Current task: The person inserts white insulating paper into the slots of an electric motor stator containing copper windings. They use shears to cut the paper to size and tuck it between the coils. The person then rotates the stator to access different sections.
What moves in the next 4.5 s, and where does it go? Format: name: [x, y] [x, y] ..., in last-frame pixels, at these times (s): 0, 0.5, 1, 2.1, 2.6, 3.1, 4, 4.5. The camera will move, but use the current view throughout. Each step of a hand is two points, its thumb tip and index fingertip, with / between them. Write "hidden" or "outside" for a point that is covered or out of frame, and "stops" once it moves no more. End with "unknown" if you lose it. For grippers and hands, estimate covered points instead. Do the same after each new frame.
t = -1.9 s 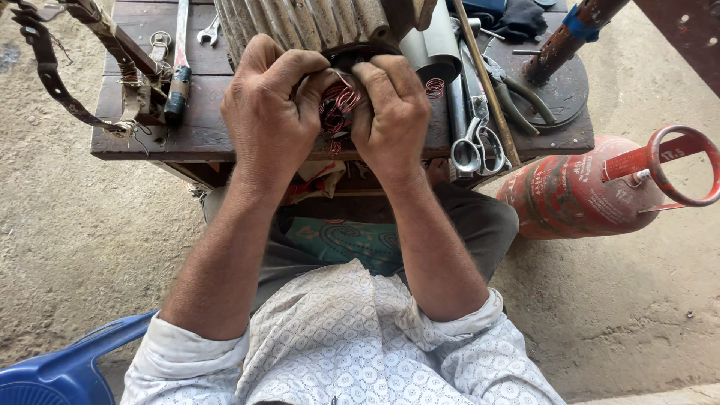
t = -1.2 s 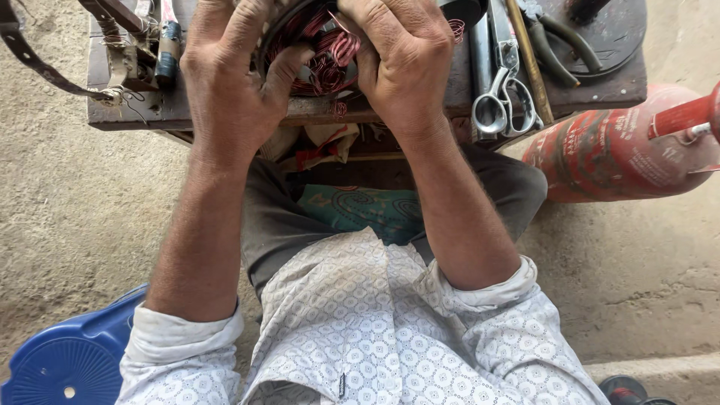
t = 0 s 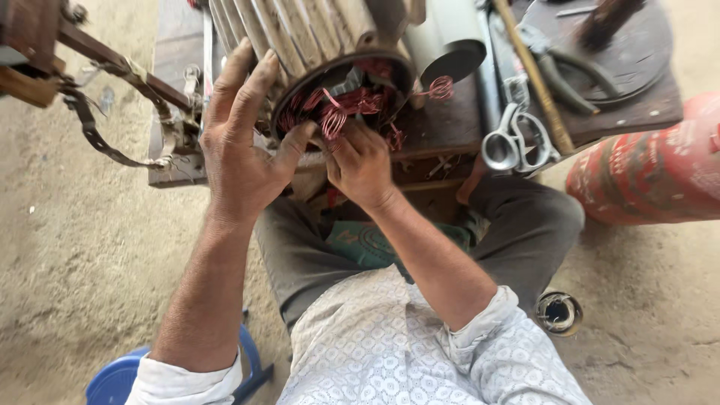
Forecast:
ribbed motor stator with copper windings: [315, 51] [316, 40] [300, 41] [301, 46] [288, 59] [295, 70] [296, 91] [296, 91]
left hand: [316, 125]/[269, 61] [319, 116]/[269, 55] [316, 109]/[268, 53] [335, 105]/[264, 36] [297, 125]/[294, 121] [285, 135]/[275, 135] [258, 139]/[231, 119] [259, 150]/[237, 135]
right hand: [320, 139]/[321, 128] [311, 141]/[321, 137] [357, 84]/[345, 65] [385, 92]/[369, 60] [364, 82]/[361, 72] [356, 82]/[354, 73] [315, 182]/[315, 149] [334, 202]/[337, 188]

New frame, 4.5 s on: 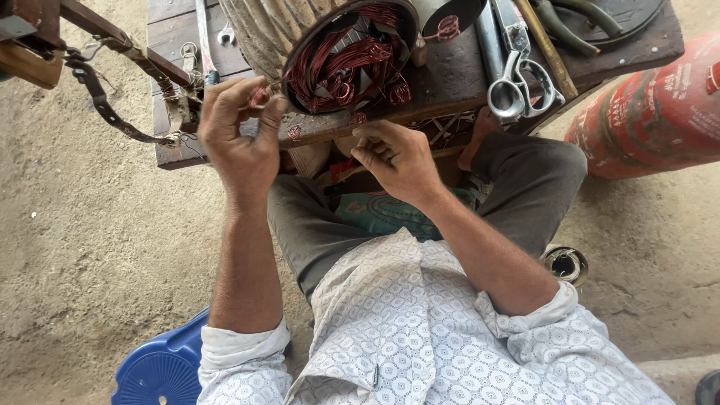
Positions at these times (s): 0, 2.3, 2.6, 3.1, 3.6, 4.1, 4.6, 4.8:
ribbed motor stator with copper windings: [321, 28] outside [309, 9] [292, 2] [289, 5] [276, 16] stops
large steel shears: [515, 39] [476, 125] [424, 160] [404, 158] [375, 177] [366, 162] [352, 149] [357, 143]
left hand: [283, 99]/[262, 84] outside outside outside outside [353, 160]/[357, 146] [338, 183]/[350, 152] [340, 188]/[354, 143]
right hand: [355, 150]/[357, 135] [520, 206]/[453, 192] [431, 239]/[410, 224] [412, 228]/[402, 228] [410, 250]/[361, 253] [367, 251]/[349, 246] [367, 224]/[345, 220] [372, 214]/[356, 217]

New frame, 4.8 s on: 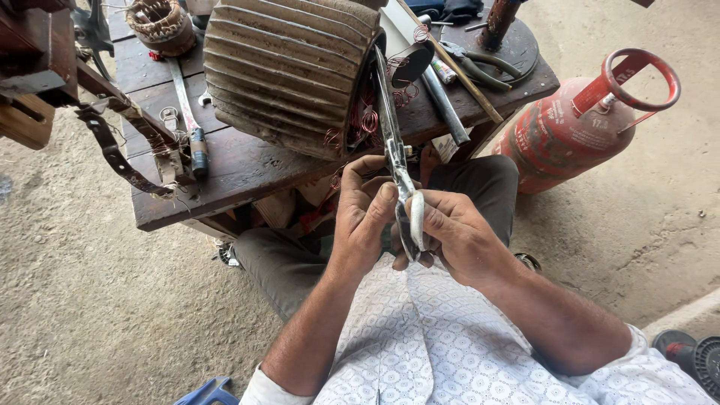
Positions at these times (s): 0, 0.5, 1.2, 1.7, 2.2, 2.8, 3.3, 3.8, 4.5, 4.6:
ribbed motor stator with copper windings: [292, 73] [292, 73] [292, 73] [296, 62] [296, 62] [308, 54] [308, 39] [337, 24] [373, 50] [373, 50]
large steel shears: [396, 152] [393, 151] [467, 114] [454, 74] [461, 62] stops
curled sheet of insulating paper: [403, 45] [403, 45] [403, 45] [403, 45] [403, 45] [403, 45] [403, 45] [403, 45] [441, 72] [440, 72]
left hand: [388, 190]/[382, 159] [420, 228]/[368, 150] [319, 120]/[296, 102] [320, 95]/[251, 45] [329, 96]/[263, 50] [357, 113]/[295, 64] [356, 114]/[292, 53] [316, 121]/[285, 11] [485, 131]/[445, 98] [480, 121]/[434, 92]
right hand: [425, 204]/[399, 217] [431, 206]/[393, 205] [479, 150]/[464, 154] [473, 88]/[475, 78] [398, 67]/[393, 55] [399, 65]/[398, 50] [465, 23]/[464, 20] [435, 61]/[445, 28] [487, 103]/[484, 89] [489, 107]/[487, 93]

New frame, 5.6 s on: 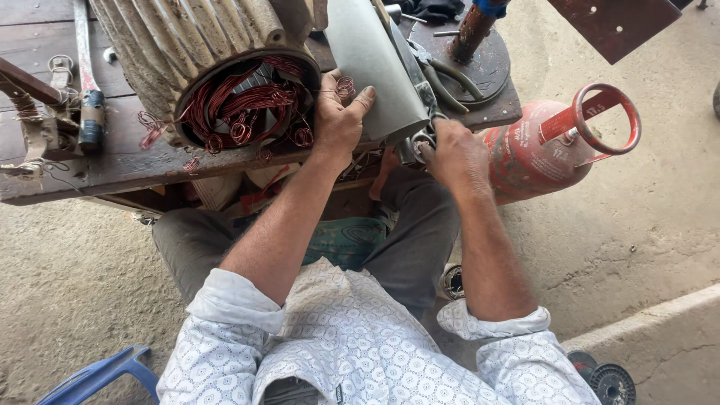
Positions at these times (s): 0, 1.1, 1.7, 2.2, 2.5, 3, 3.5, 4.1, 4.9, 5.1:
large steel shears: [425, 96] [416, 192] [405, 182] [406, 184] [403, 169] [403, 184] [390, 161] [392, 132] [393, 109] [393, 104]
curled sheet of insulating paper: [377, 68] [391, 78] [383, 87] [388, 89] [389, 89] [388, 92] [380, 107] [381, 91] [380, 82] [380, 82]
left hand: [372, 86]/[355, 67] [384, 79]/[365, 42] [376, 100]/[357, 63] [379, 111]/[368, 85] [381, 116]/[361, 80] [377, 69]/[362, 44] [371, 98]/[358, 67] [375, 93]/[368, 65] [377, 83]/[371, 54] [379, 85]/[369, 57]
right hand: [422, 147]/[438, 132] [436, 233]/[415, 239] [424, 213]/[403, 228] [421, 216]/[404, 232] [418, 198]/[397, 219] [421, 215]/[398, 237] [417, 178]/[379, 214] [425, 146]/[378, 172] [416, 126]/[384, 149] [418, 117]/[381, 148]

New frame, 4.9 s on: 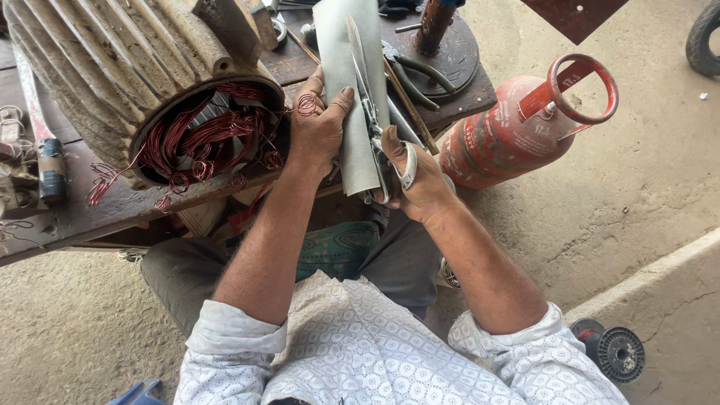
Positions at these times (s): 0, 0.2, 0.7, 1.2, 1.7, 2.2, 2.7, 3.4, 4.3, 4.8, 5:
large steel shears: [370, 110] [369, 105] [370, 86] [360, 67] [383, 15] [418, 157] [424, 202] [416, 192] [420, 183] stops
curled sheet of insulating paper: [351, 90] [352, 90] [355, 88] [346, 77] [335, 82] stops
insulating paper strip with trimmed corners: hidden hidden hidden hidden [371, 137] [341, 145] [329, 173] [362, 172] [345, 168] [346, 170] [354, 164]
left hand: [349, 88]/[339, 59] [351, 90]/[337, 62] [353, 89]/[339, 64] [344, 90]/[336, 71] [371, 156]/[366, 163] [345, 122]/[351, 121] [347, 138]/[350, 148] [368, 172]/[369, 142] [355, 160]/[360, 128] [356, 158]/[355, 127] [358, 152]/[352, 120]
right hand: [394, 130]/[366, 155] [396, 120]/[363, 154] [396, 105]/[362, 123] [381, 85]/[358, 120] [395, 55]/[377, 75] [432, 203]/[419, 195] [448, 245]/[441, 242] [428, 236]/[426, 235] [436, 227]/[442, 219] [434, 220]/[449, 221] [435, 229]/[430, 219]

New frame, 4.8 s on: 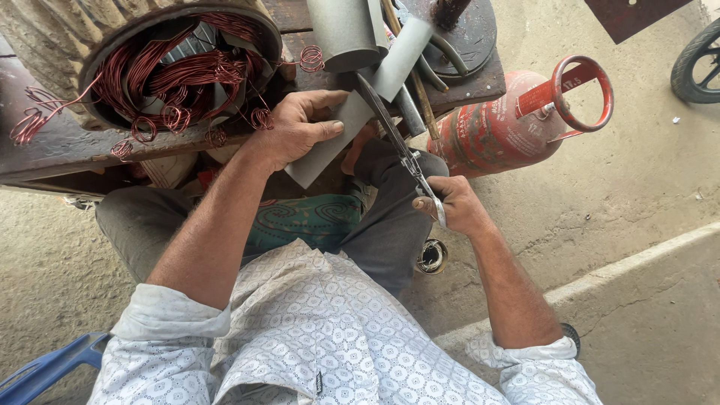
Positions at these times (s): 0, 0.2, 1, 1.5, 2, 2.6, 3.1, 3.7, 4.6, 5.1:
large steel shears: [411, 163] [412, 169] [376, 209] [357, 233] [419, 137] [392, 22] [364, 46] stops
insulating paper strip with trimmed corners: [331, 139] [341, 134] [331, 157] [314, 147] [289, 189] [178, 199] [205, 198] [228, 68] [179, 70] [176, 79]
left hand: [343, 128]/[347, 94] [348, 122]/[346, 84] [329, 142]/[324, 124] [301, 134]/[294, 125] [289, 175]/[290, 161] [161, 209]/[106, 171] [199, 208]/[170, 188] [157, 131]/[132, 119] [125, 141]/[95, 131] [143, 125]/[126, 119]
right hand: [415, 206]/[429, 207] [416, 215]/[411, 203] [371, 255]/[366, 237] [351, 274]/[356, 258] [402, 166]/[416, 173] [407, 68]/[415, 49] [244, 199]/[230, 172] [307, 83]/[258, 73] [240, 80]/[214, 72] [208, 84]/[180, 76]

